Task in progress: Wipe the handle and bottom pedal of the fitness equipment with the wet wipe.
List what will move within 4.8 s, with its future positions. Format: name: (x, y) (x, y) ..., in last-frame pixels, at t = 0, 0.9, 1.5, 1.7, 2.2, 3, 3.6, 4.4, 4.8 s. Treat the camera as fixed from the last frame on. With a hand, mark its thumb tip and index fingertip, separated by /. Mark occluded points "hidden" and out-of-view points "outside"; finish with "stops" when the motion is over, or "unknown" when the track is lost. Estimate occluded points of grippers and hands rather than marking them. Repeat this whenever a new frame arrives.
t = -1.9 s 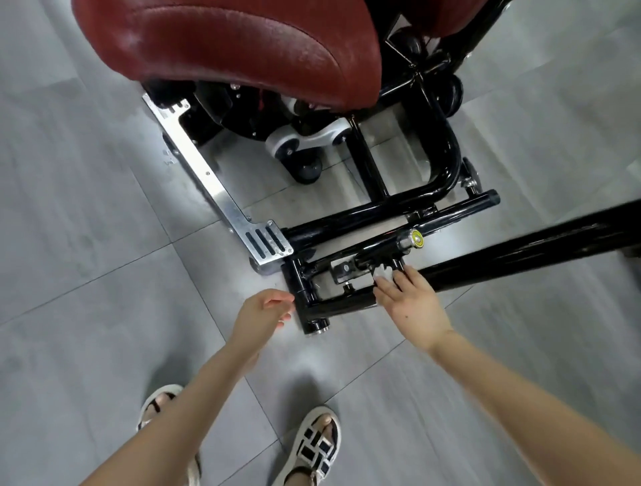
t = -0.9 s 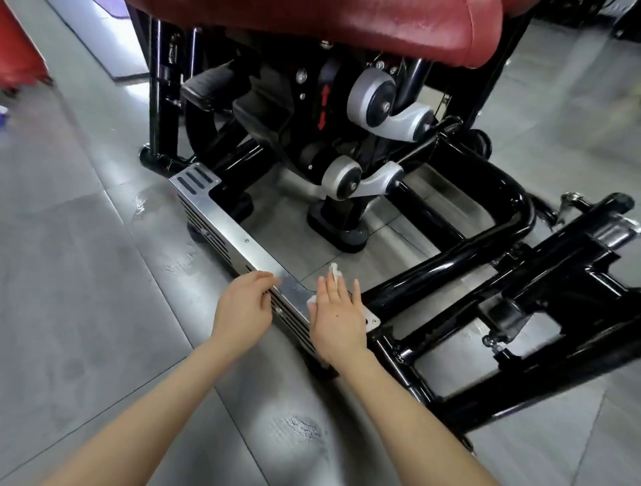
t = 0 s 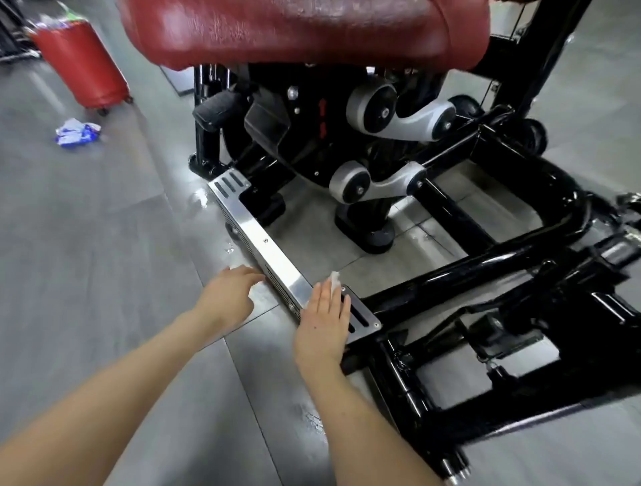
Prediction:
white wet wipe: (334, 285) (282, 241) (237, 186) (226, 172) (228, 165) (264, 223) (288, 251) (352, 303) (309, 302)
left hand: (240, 290)/(265, 265) (228, 203)/(203, 189) (203, 214)/(214, 191) (198, 217)/(214, 191) (196, 214)/(214, 188) (198, 210)/(216, 197) (235, 251)/(256, 240) (233, 257)/(259, 253) (234, 251)/(257, 245)
right hand: (309, 310)/(324, 277) (272, 264)/(282, 248) (229, 202)/(234, 180) (212, 186)/(225, 171) (207, 181)/(225, 164) (255, 239)/(266, 226) (263, 267)/(287, 257) (330, 312)/(349, 314) (309, 323)/(308, 303)

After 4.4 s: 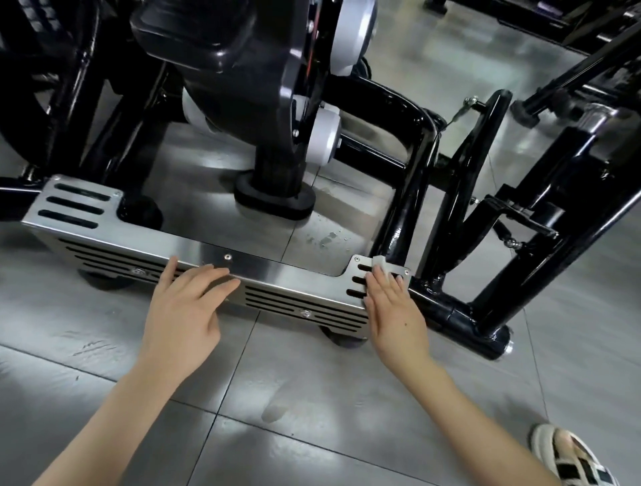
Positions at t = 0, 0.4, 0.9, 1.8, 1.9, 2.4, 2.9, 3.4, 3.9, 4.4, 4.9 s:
white wet wipe: (381, 267) (341, 293) (253, 287) (201, 293) (200, 286) (256, 281) (233, 270) (244, 264) (202, 248) (95, 225) (102, 254)
left hand: (205, 304)/(231, 278) (197, 295)/(223, 269) (158, 345)/(183, 315) (194, 295)/(195, 288) (190, 289)/(185, 286) (252, 276)/(254, 272) (238, 277)/(241, 265) (236, 265)/(238, 249) (189, 250)/(192, 237) (86, 231)/(81, 216) (110, 260)/(91, 254)
right hand: (371, 288)/(373, 280) (361, 313)/(336, 295) (284, 306)/(255, 290) (243, 263)/(237, 262) (251, 258)/(243, 257) (287, 245)/(278, 245) (305, 252)/(297, 250) (302, 251)/(295, 248) (276, 266)/(266, 260) (257, 259)/(239, 256) (181, 231)/(164, 233)

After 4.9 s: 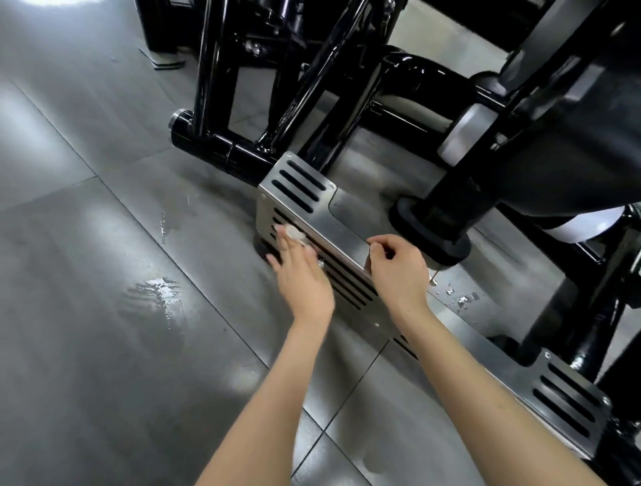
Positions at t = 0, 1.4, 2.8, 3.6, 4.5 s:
white wet wipe: (295, 235) (433, 352) (405, 303) (537, 437) (535, 422)
left hand: (303, 245)/(283, 230) (434, 370)/(410, 331) (358, 300)/(371, 283) (415, 331)/(435, 316) (484, 345)/(505, 334)
right hand: (376, 245)/(363, 242) (464, 301)/(449, 295) (408, 310)/(406, 306) (524, 435)/(530, 437) (578, 450)/(498, 420)

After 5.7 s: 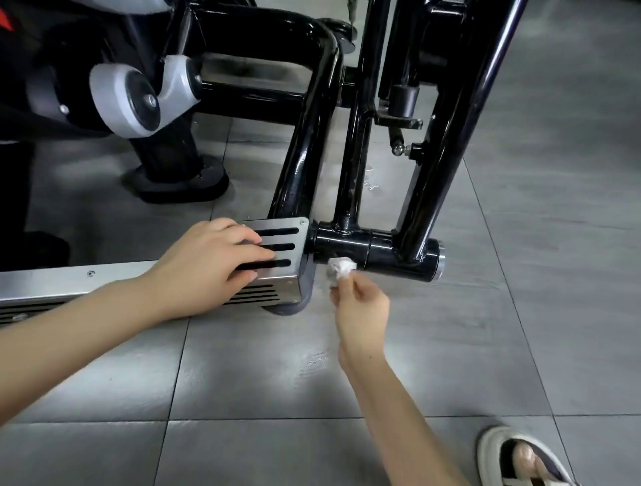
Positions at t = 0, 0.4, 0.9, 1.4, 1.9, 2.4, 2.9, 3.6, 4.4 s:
white wet wipe: (340, 269) (318, 247) (346, 240) (318, 238) (357, 234) (326, 244) (412, 269) (430, 244) (470, 148)
left hand: (257, 273)/(267, 262) (291, 253)/(298, 243) (290, 248)/(299, 241) (287, 249)/(299, 239) (294, 246)/(304, 239) (283, 248)/(299, 241) (329, 247)/(338, 247) (390, 227)/(401, 207) (401, 201)/(430, 170)
right hand: (345, 280)/(329, 296) (343, 256)/(330, 244) (355, 249)/(361, 226) (330, 259)/(328, 234) (345, 267)/(370, 242) (337, 273)/(332, 234) (449, 263)/(414, 253) (438, 242)/(426, 245) (473, 156)/(503, 106)

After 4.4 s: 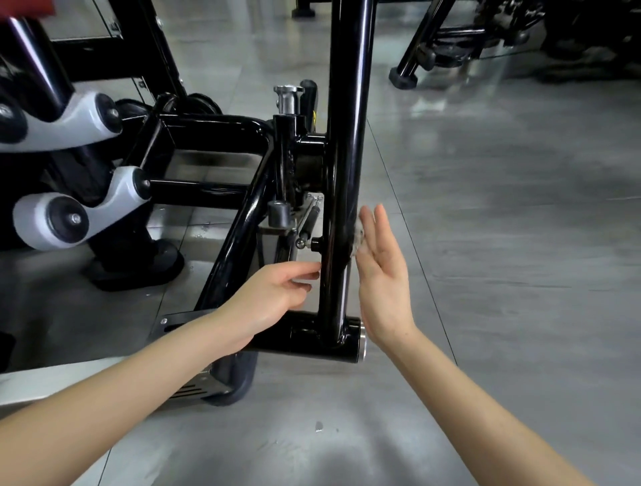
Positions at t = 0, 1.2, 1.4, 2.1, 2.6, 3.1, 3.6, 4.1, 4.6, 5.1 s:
white wet wipe: (357, 241) (353, 189) (364, 169) (336, 270) (320, 306) (313, 323) (278, 305) (220, 288) (230, 242) (249, 195)
left hand: (301, 292)/(325, 261) (279, 219)/(278, 214) (279, 219)/(276, 215) (279, 219)/(276, 214) (270, 229)/(273, 214) (256, 224)/(262, 215) (212, 229)/(221, 221) (168, 246)/(176, 238) (161, 247)/(170, 242) (204, 277)/(206, 264)
right hand: (360, 249)/(379, 206) (352, 220)/(351, 183) (361, 196)/(369, 157) (354, 310)/(323, 288) (334, 327)/(321, 323) (326, 349)/(304, 338) (293, 310)/(278, 299) (228, 291)/(221, 287) (201, 256)/(223, 251) (240, 208)/(252, 197)

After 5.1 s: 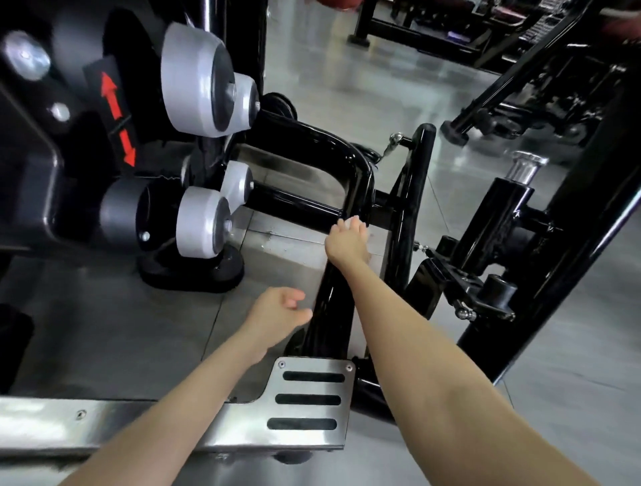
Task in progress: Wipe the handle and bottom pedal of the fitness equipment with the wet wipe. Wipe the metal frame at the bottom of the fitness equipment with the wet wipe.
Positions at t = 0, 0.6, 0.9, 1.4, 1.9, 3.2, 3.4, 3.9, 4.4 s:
white wet wipe: (349, 223) (348, 232) (307, 314) (325, 339) (338, 335) (439, 474) outside hidden hidden
left hand: (310, 311)/(306, 294) (316, 321)/(320, 302) (253, 306)/(279, 297) (276, 319)/(291, 312) (288, 368)/(300, 354) (325, 335)/(341, 333) (329, 335)/(344, 331) unknown
right hand: (338, 235)/(347, 225) (346, 241)/(338, 244) (301, 322)/(296, 335) (330, 338)/(314, 334) (347, 332)/(346, 374) (454, 466)/(455, 463) (482, 465)/(508, 478) unknown

